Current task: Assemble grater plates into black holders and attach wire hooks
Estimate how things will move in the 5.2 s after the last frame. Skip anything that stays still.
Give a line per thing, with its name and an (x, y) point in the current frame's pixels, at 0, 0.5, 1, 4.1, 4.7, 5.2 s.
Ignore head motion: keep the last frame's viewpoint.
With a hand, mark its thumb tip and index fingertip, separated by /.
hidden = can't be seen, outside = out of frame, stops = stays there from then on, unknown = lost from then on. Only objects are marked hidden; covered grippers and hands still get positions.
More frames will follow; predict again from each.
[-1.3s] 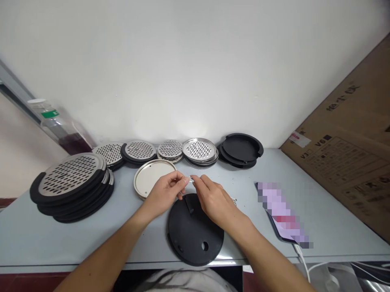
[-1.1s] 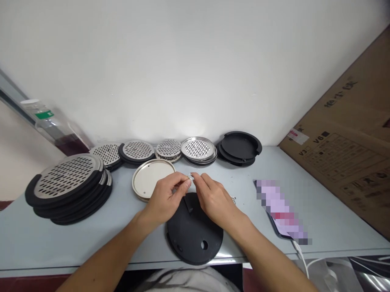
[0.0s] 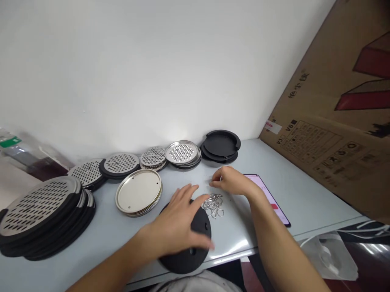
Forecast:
black round holder: (186, 238) (189, 220) (186, 163) (146, 199) (169, 212) (170, 220)
perforated metal lid: hidden hidden hidden (151, 190) (177, 196) (207, 176)
left hand: (212, 245)/(209, 198) (184, 244)/(192, 224) (159, 156)/(167, 157) (154, 161)/(147, 156) (159, 174)/(159, 172) unknown
right hand: (211, 184)/(213, 188) (187, 196)/(188, 200) (201, 181)/(197, 185) (192, 172)/(185, 163) (189, 183)/(186, 175) (208, 157)/(207, 160)

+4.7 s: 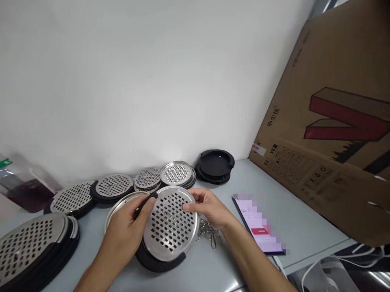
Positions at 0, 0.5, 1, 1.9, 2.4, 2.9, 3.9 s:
black round holder: (162, 242) (165, 253) (168, 265) stops
perforated metal lid: (171, 222) (201, 200) (190, 199) (189, 210) (192, 208) (191, 208) (199, 198)
stained silver metal tray: hidden hidden (185, 203) (180, 215) (179, 214) (178, 212) (152, 198)
right hand: (184, 207)/(180, 199) (202, 181)/(201, 183) (190, 184)/(188, 191) (184, 190)/(175, 184) (186, 194)/(176, 181) (184, 192)/(179, 181) (207, 183)/(190, 176)

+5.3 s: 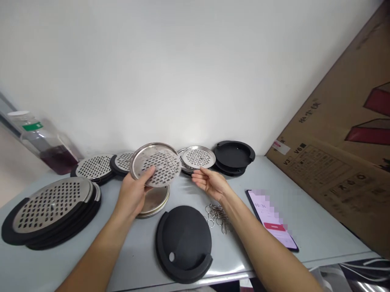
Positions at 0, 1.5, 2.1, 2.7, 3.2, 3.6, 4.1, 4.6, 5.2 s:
stained silver metal tray: (151, 160) (145, 195) stops
perforated metal disc: (160, 168) (157, 159) (162, 156) stops
black round holder: (120, 167) (121, 170) (122, 162) (176, 185) (165, 196) (187, 235) (192, 249) stops
perforated metal lid: (124, 161) (124, 163) (125, 157) (184, 181) (185, 186) (229, 164) (196, 195) (203, 195) (200, 179)
gold metal tray: hidden hidden hidden hidden hidden (222, 164) (188, 195) (194, 195) (156, 170)
left hand: (156, 167)/(151, 161) (125, 165)/(107, 158) (114, 153)/(106, 152) (171, 167)/(161, 161) (154, 164)/(152, 165) (186, 195)/(188, 199) (204, 234)/(178, 165) (205, 232)/(191, 170) (134, 159)/(154, 154)

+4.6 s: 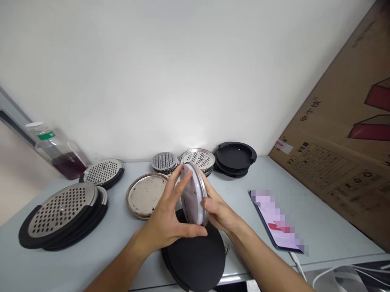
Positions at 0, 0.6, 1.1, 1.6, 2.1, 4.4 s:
perforated metal lid: (202, 195) (200, 180) (199, 174) (191, 180) (192, 184) (202, 153)
gold metal tray: (192, 195) (158, 173) (136, 174) (149, 192) stops
perforated metal disc: hidden (197, 181) (198, 172) (190, 179) (186, 184) (164, 157)
left hand: (206, 231)/(191, 172) (138, 163)/(156, 158) (136, 172)/(130, 160) (161, 182)/(157, 165) (187, 200)/(190, 182) unknown
right hand: (205, 199)/(192, 163) (222, 162)/(196, 164) (210, 172)/(204, 164) (205, 170)/(198, 168) (205, 169)/(193, 172) (203, 170)/(198, 168)

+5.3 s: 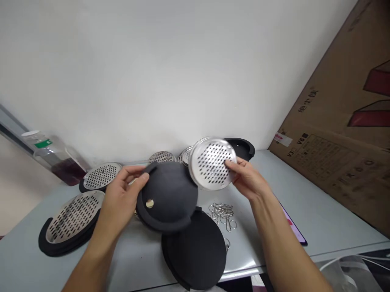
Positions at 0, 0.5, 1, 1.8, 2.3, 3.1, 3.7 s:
black round holder: (166, 196) (201, 236) stops
perforated metal lid: (213, 163) (235, 174) (210, 184) (197, 180) (206, 172) (198, 176) (209, 171)
silver metal tray: hidden (229, 175) (205, 186) (172, 165) (147, 177) (146, 192) (146, 192)
perforated metal disc: hidden hidden hidden (192, 181) (200, 172) (190, 176) (186, 173)
left hand: (154, 174)/(151, 169) (184, 202)/(182, 191) (217, 219)/(210, 165) (157, 169)/(167, 155) (138, 172)/(136, 162) (177, 176)/(171, 169) (174, 173)/(173, 171)
right hand: (223, 163)/(220, 159) (213, 164)/(204, 163) unknown

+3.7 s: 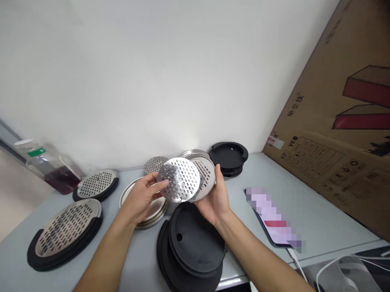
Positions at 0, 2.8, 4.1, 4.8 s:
perforated metal lid: (202, 177) (197, 156) stops
perforated metal disc: (179, 179) (158, 164) stops
black round holder: (65, 235) (110, 209) (204, 227) (204, 227)
perforated metal lid: (68, 226) (121, 196) (187, 180) (195, 186)
silver metal tray: hidden hidden (173, 181) (188, 184)
left hand: (168, 179)/(167, 178) (95, 172)/(73, 157) (182, 205)/(180, 172) (190, 206)/(188, 173)
right hand: (214, 164)/(194, 162) (177, 193)/(179, 164) (198, 170)/(196, 156) (206, 177)/(185, 174)

